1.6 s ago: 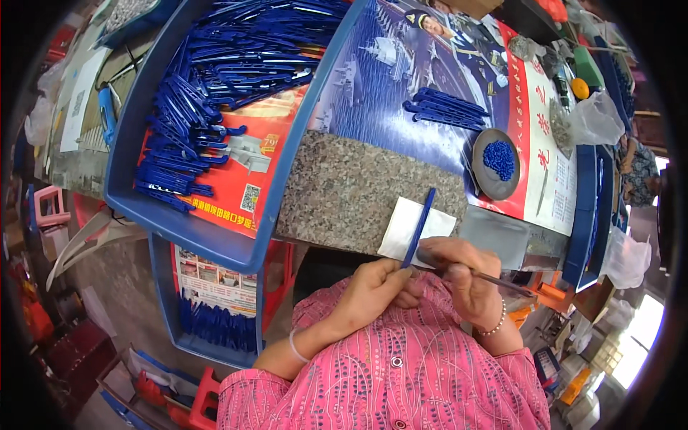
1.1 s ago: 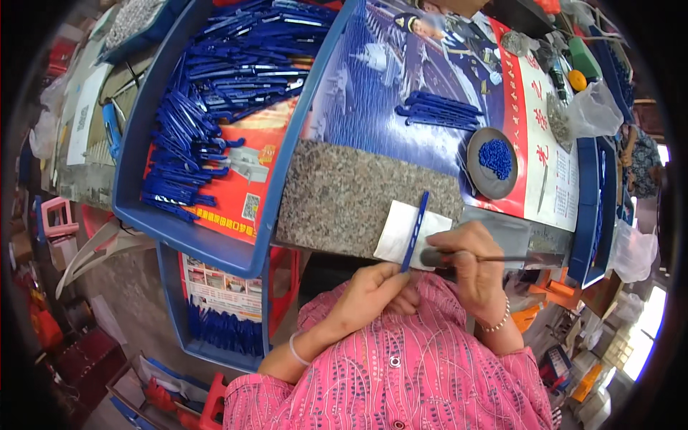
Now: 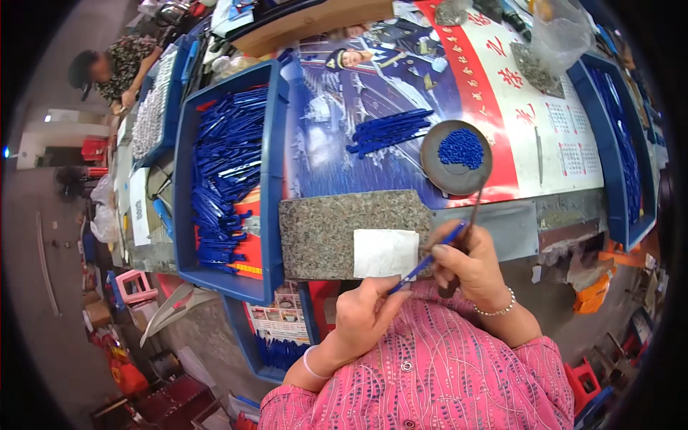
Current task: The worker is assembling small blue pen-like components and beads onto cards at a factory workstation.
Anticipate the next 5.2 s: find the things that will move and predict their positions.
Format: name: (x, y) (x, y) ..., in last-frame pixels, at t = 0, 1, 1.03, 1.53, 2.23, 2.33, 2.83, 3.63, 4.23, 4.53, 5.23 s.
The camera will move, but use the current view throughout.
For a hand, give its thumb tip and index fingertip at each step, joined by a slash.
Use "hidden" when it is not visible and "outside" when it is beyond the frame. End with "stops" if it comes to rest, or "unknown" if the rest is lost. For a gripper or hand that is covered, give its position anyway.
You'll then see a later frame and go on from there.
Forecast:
blue plastic eyeglass temple arm: (427, 260) (324, 303) (306, 309) hidden hidden hidden hidden hidden hidden hidden hidden
blue plastic eyeglass temple arm: hidden hidden hidden hidden hidden hidden hidden (384, 143) (421, 255) (439, 241) (457, 221)
metal rod tool with thick dark handle: (466, 236) (416, 257) (410, 258) (359, 317) (394, 300) (417, 296) (443, 280) (424, 289) (467, 223) (481, 205) (495, 193)
left hand: (406, 294)/(394, 281) (315, 330)/(308, 325) (300, 336)/(294, 332) (268, 361)/(267, 358) (334, 264)/(337, 253) (365, 196)/(365, 184) (381, 148)/(376, 140) (373, 161)/(363, 155) (397, 278)/(392, 270) (411, 272)/(408, 256) (283, 57)/(275, 49)
right hand: (433, 250)/(429, 248) (388, 286)/(385, 272) (386, 286)/(382, 272) (357, 323)/(350, 317) (382, 316)/(374, 301) (404, 310)/(395, 294) (433, 290)/(430, 277) (420, 301)/(416, 286) (436, 251)/(429, 235) (455, 231)/(451, 225) (467, 212)/(470, 209)

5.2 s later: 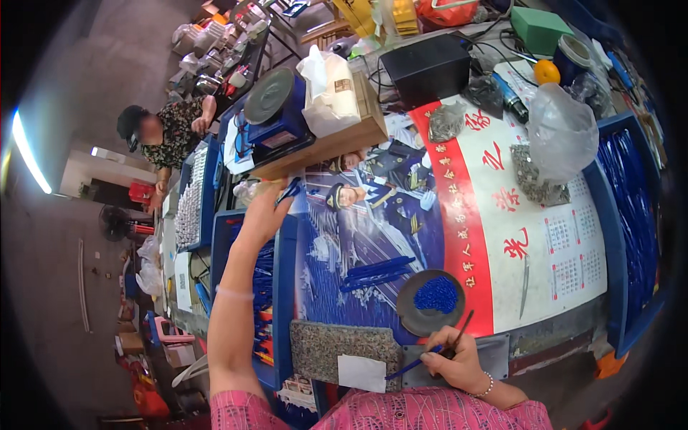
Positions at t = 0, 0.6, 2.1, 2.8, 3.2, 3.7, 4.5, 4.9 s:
blue plastic eyeglass temple arm: (414, 363) hidden (414, 354) (406, 382) (399, 379) (389, 400) (398, 385) (387, 378)
metal rod tool with thick dark handle: (458, 339) hidden (461, 331) (448, 371) (441, 369) (435, 395) (442, 367) (415, 362)
left hand: (290, 202)/(284, 190) (297, 201)/(293, 192) (328, 294)/(330, 274) (305, 182)/(310, 175) (308, 178)/(314, 169) (294, 189)/(302, 182) (392, 401)/(394, 388) (385, 397)/(391, 384)

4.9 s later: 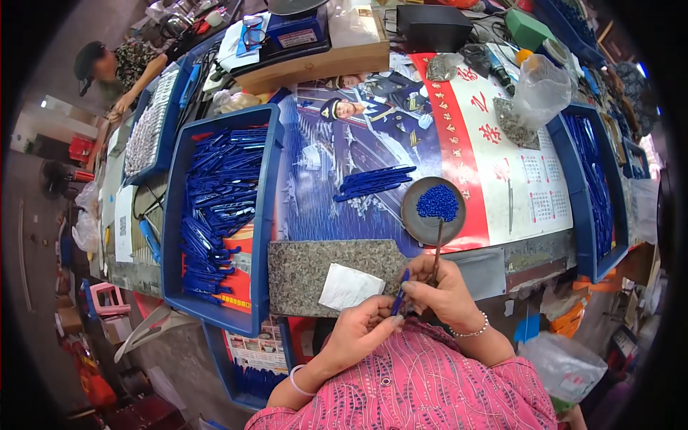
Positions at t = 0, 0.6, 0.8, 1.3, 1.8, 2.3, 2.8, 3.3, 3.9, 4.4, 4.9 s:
blue plastic eyeglass temple arm: (400, 293) (340, 292) (340, 295) (335, 297) (359, 310) (395, 325) (402, 331) (409, 326) (404, 323) (395, 334) (366, 338)
metal rod tool with thick dark handle: (435, 263) (449, 217) (427, 207) (554, 285) hidden hidden hidden hidden hidden hidden (488, 302)
green printed plastic bag: hidden hidden hidden hidden (484, 289) (470, 283) (458, 287) (502, 278) (476, 275) (495, 270) hidden
left hand: (396, 320)/(398, 305) (341, 304)/(357, 291) (339, 306)/(353, 291) (338, 314)/(349, 295) (363, 328)/(367, 305) (399, 339)/(401, 315) (406, 350)/(400, 325) (413, 341)/(410, 318) (407, 338)/(407, 317) (393, 350)/(400, 329) (367, 348)/(378, 342)
right hand: (405, 286)/(405, 277) (446, 219)/(446, 215) (435, 220)/(434, 212) (533, 289)/(532, 289) (450, 297)/(459, 288) (478, 269)/(500, 258) (476, 280)/(476, 280) (541, 267)/(544, 261) (491, 252)/(496, 246) (479, 291)/(480, 288) (477, 303)/(479, 296)

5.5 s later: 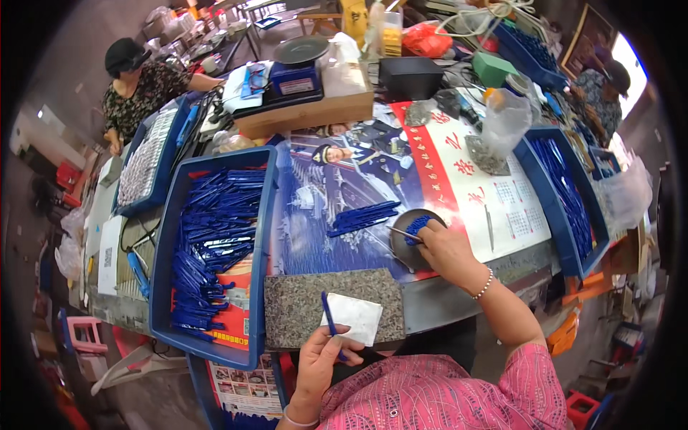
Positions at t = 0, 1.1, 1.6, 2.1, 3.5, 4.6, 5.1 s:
blue plastic eyeglass temple arm: (331, 325) (374, 334) (379, 334) (384, 330) (402, 324) (405, 330) (404, 333)
metal rod tool with thick dark handle: (410, 236) (432, 309) (432, 311) (433, 314) (418, 358) (428, 326) (427, 321)
left hand: (334, 337)/(344, 329) (382, 356)/(387, 339) (385, 358)/(388, 348) (385, 359)/(390, 345) (392, 361)/(387, 339) (391, 367)/(386, 346) (400, 362)/(393, 347)
right hand: (423, 247)/(426, 241) (428, 319)/(423, 318) (433, 318)/(427, 317) (432, 317)/(430, 318) (400, 357)/(403, 344) (405, 339)/(403, 327) (404, 331)/(404, 326)

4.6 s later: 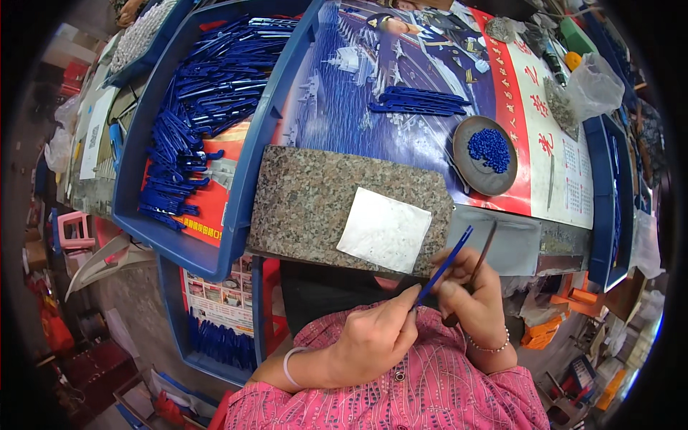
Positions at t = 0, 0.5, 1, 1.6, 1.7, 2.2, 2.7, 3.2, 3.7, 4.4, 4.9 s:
blue plastic eyeglass temple arm: (442, 269) (440, 274) (438, 269) (394, 239) (394, 236) (408, 235) (403, 236) (404, 236) (397, 231) (400, 248) (414, 263)
metal rod tool with thick dark handle: (473, 274) (475, 267) (477, 270) (444, 248) (455, 263) (518, 366) (497, 289) (473, 360) (432, 300) (469, 274) (452, 279)
left hand: (409, 315)/(412, 285) (424, 312)/(420, 289) (413, 304)/(412, 294) (391, 291)/(408, 281) (395, 285)/(409, 282) (398, 281)/(406, 294) (399, 284)/(411, 290) (397, 282)/(407, 292) (398, 283)/(405, 298) (398, 299)/(399, 301) (408, 315)/(392, 318)
right hand: (441, 283)/(439, 263) (444, 272)/(441, 263) (433, 272)/(431, 261) (431, 250)/(420, 246) (450, 255)/(429, 254) (458, 325)/(466, 317) (488, 288)/(456, 274) (401, 307)/(399, 284) (392, 295)/(391, 272) (449, 279)/(436, 259) (425, 294)/(414, 271)

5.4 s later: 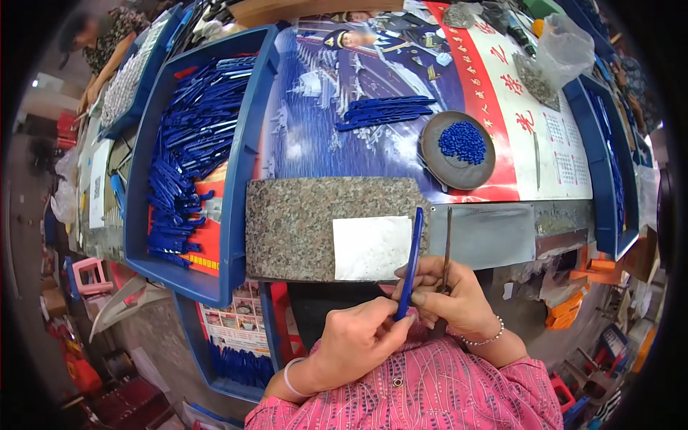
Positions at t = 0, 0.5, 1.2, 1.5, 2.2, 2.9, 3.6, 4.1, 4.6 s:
blue plastic eyeglass temple arm: (411, 264) (410, 261) (422, 280) (416, 271) (410, 268) (405, 274) (415, 279) (396, 249) (398, 244)
metal rod tool with thick dark handle: (445, 269) (448, 272) (448, 252) (438, 261) (431, 272) (417, 282) (441, 274) (454, 248) (443, 282)
left hand: (408, 319)/(395, 318) (399, 315)/(394, 312) (401, 299)/(416, 308) (395, 292)/(410, 298) (388, 295)/(408, 296) (394, 304)/(405, 299) (396, 299)/(407, 309) (387, 300)/(405, 294) (391, 293)/(405, 292)
right hand: (419, 295)/(404, 273) (418, 301)/(409, 270) (418, 281)/(416, 278) (411, 296)/(402, 272) (413, 308)/(401, 285) (405, 312)/(396, 292) (417, 288)/(403, 285) (433, 247)/(416, 250) (414, 279)/(411, 263)

